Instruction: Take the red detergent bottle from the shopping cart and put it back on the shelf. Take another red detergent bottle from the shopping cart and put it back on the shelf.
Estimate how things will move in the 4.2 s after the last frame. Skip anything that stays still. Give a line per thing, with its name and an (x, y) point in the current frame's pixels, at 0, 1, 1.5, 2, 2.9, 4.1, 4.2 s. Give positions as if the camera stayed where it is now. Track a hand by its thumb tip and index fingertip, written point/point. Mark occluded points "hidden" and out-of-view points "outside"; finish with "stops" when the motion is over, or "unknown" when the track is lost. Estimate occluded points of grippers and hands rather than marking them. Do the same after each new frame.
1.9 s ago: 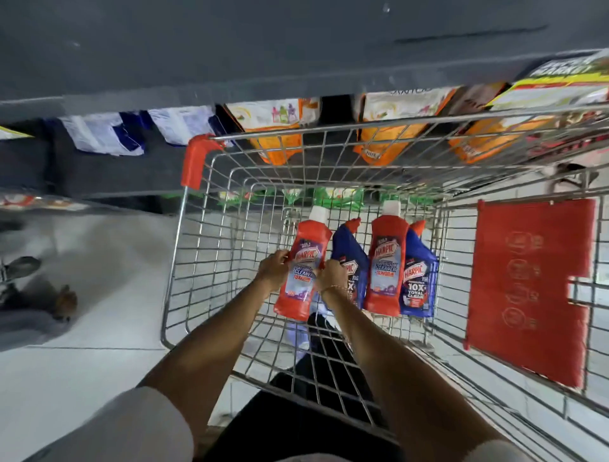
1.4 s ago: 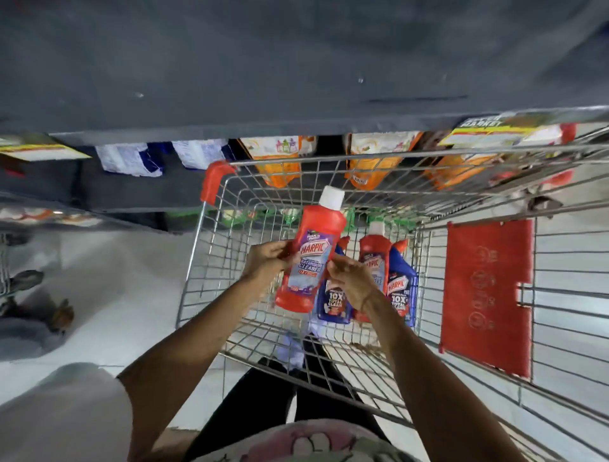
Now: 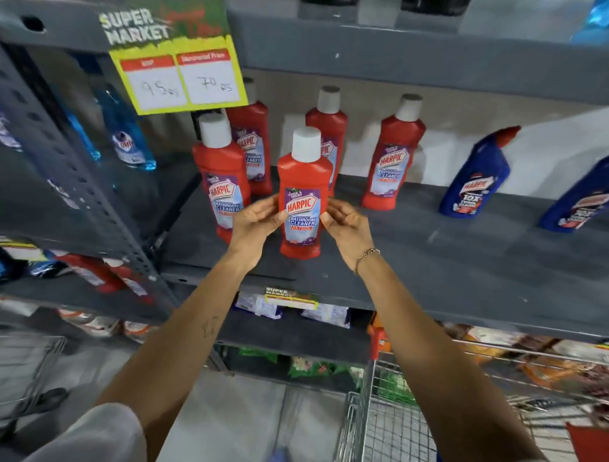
red detergent bottle with white cap: (303, 200) (292, 210) stops
red detergent bottle with white cap: outside outside outside outside (583, 389) (371, 210) (372, 210)
left hand: (286, 218)/(284, 195) (472, 390)/(471, 398) (507, 454)/(498, 459) (477, 450)/(466, 448) (589, 371)/(562, 358) (353, 211)/(349, 201) (346, 229)/(344, 218)
right hand: (320, 217)/(320, 203) (510, 413)/(510, 412) outside outside (587, 395)/(573, 374) (386, 224)/(388, 205) (394, 229)/(396, 213)

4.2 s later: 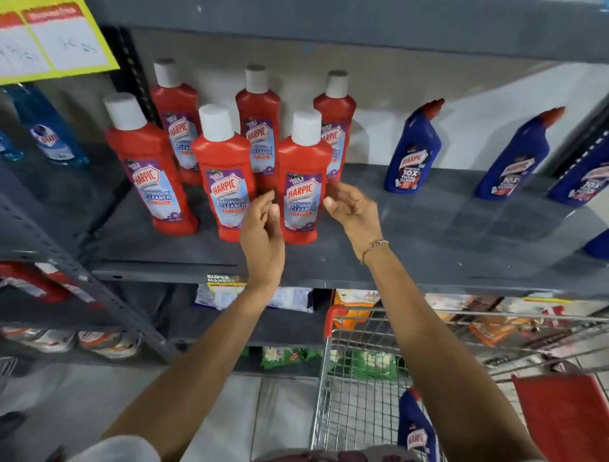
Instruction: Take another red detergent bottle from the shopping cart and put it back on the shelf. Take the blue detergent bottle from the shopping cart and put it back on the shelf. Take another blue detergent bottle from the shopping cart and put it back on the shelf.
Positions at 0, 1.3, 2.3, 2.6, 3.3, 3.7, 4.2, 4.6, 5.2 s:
blue detergent bottle with red nozzle: (416, 432) (428, 436) (458, 216) (410, 200) (404, 206) stops
blue detergent bottle with red nozzle: (477, 451) (477, 451) (477, 451) (477, 451) (477, 451) (477, 451) (478, 456) (470, 420) (507, 277)
left hand: (276, 206)/(276, 196) (417, 428)/(413, 430) (430, 222)/(431, 212) (388, 205)/(382, 194) (460, 314)/(453, 317) (466, 453)/(462, 457) (479, 453)/(475, 460) (464, 420)/(461, 412) (496, 290)/(497, 279)
right hand: (327, 203)/(329, 188) (442, 452)/(438, 454) (474, 241)/(473, 218) (429, 221)/(428, 203) (474, 326)/(476, 328) outside outside (494, 448)/(481, 436) (528, 316)/(528, 288)

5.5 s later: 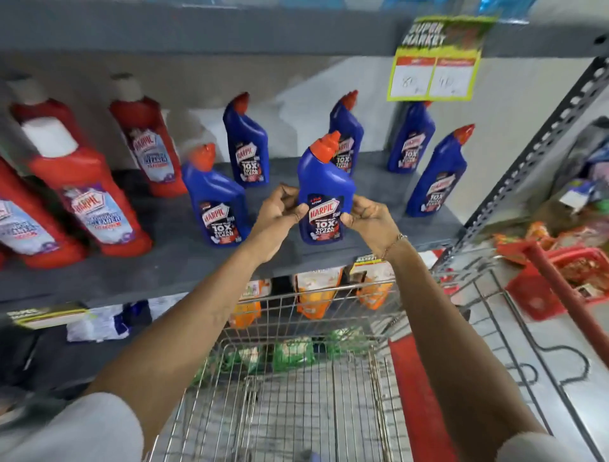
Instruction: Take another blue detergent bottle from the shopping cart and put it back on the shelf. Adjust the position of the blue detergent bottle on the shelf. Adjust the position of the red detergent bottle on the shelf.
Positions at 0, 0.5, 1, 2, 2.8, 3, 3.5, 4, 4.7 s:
red detergent bottle with white cap: (19, 219) (19, 219) (19, 219) (19, 219) (19, 219) (19, 219) (19, 219) (19, 219) (5, 210)
blue detergent bottle with red nozzle: (215, 202) (215, 202) (218, 202) (255, 199) stops
blue detergent bottle with red nozzle: (324, 194) (322, 191) (319, 188) (365, 186) stops
left hand: (304, 209)/(302, 200) (307, 201)/(307, 193) (252, 242)/(231, 239) (262, 243)/(247, 219) (259, 243)/(242, 216) (259, 243)/(242, 215) (259, 243)/(243, 215) (214, 246)/(209, 241) (42, 267)/(11, 242)
right hand: (339, 221)/(337, 196) (335, 213)/(334, 196) (330, 232)/(330, 208) (365, 224)/(363, 207) (365, 224)/(362, 204) (366, 224)/(362, 205) (366, 224)/(363, 204) (314, 249)/(310, 240) (123, 258)/(143, 227)

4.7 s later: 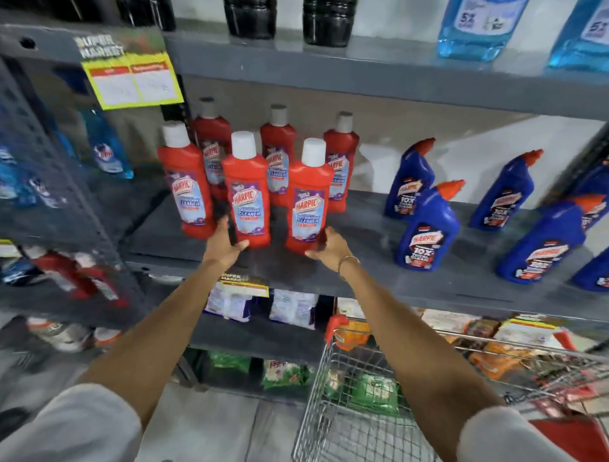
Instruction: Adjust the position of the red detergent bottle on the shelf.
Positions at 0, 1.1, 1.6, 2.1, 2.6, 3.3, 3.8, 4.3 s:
red detergent bottle with white cap: (247, 197) (264, 196) stops
red detergent bottle with white cap: (308, 204) (333, 204) stops
left hand: (248, 244)/(231, 220) (262, 242)/(250, 220) (262, 242)/(251, 221) (262, 241)/(252, 220) (258, 251)/(253, 248) (379, 286)/(357, 263) stops
right hand: (305, 253)/(319, 232) (329, 255)/(336, 236) (328, 253)/(338, 235) (328, 252)/(338, 235) (351, 267)/(353, 254) (427, 271)/(443, 252) (421, 265)/(428, 253) (421, 264)/(429, 249)

